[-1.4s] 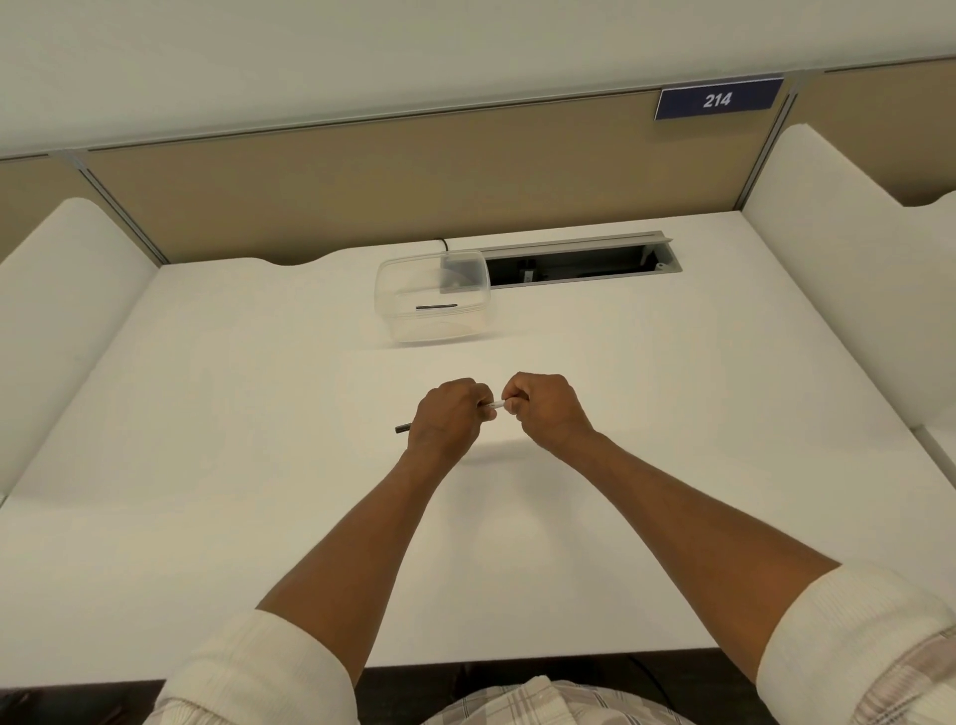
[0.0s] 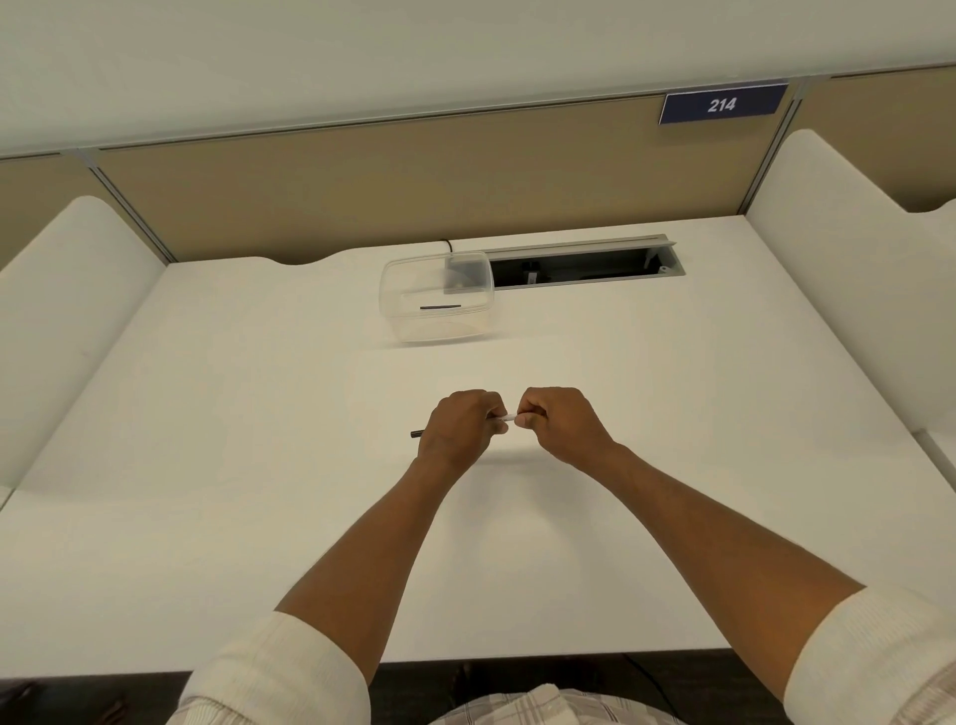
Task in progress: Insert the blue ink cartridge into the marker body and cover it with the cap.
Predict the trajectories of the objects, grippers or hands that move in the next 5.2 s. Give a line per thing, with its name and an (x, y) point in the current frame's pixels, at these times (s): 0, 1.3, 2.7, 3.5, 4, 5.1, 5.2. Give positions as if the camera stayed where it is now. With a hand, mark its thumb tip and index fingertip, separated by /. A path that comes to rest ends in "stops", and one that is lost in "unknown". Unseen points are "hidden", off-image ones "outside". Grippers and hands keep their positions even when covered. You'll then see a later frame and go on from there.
right hand: (523, 417)/(528, 426) (518, 413)/(524, 427) (515, 417)/(524, 426) (510, 414)/(521, 426) (514, 406)/(529, 435) (513, 407)/(520, 447) (513, 405)/(514, 444)

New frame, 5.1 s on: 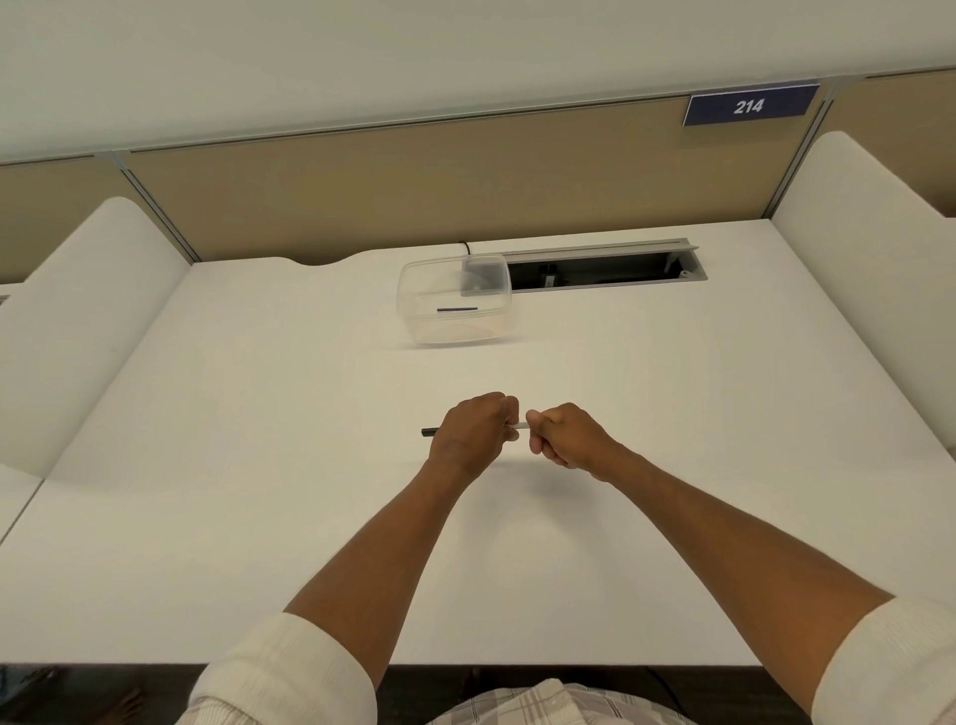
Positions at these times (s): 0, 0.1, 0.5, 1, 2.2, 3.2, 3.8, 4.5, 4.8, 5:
white marker with black cap: (487, 428) (486, 427) (478, 425) (486, 425) (484, 406) (513, 383) (527, 397) (523, 409) stops
left hand: (504, 429)/(502, 427) (504, 426)/(501, 425) (502, 420)/(494, 418) (508, 423)/(500, 421) (506, 409)/(502, 405) (486, 375)/(475, 360) (509, 378)/(502, 346) (481, 412)/(465, 379) stops
right hand: (530, 412)/(536, 452) (529, 409)/(530, 449) (538, 424)/(533, 416) (535, 412)/(538, 424) (530, 402)/(537, 426) (551, 398)/(551, 409) (538, 414)/(544, 414) (529, 427)/(535, 425) stops

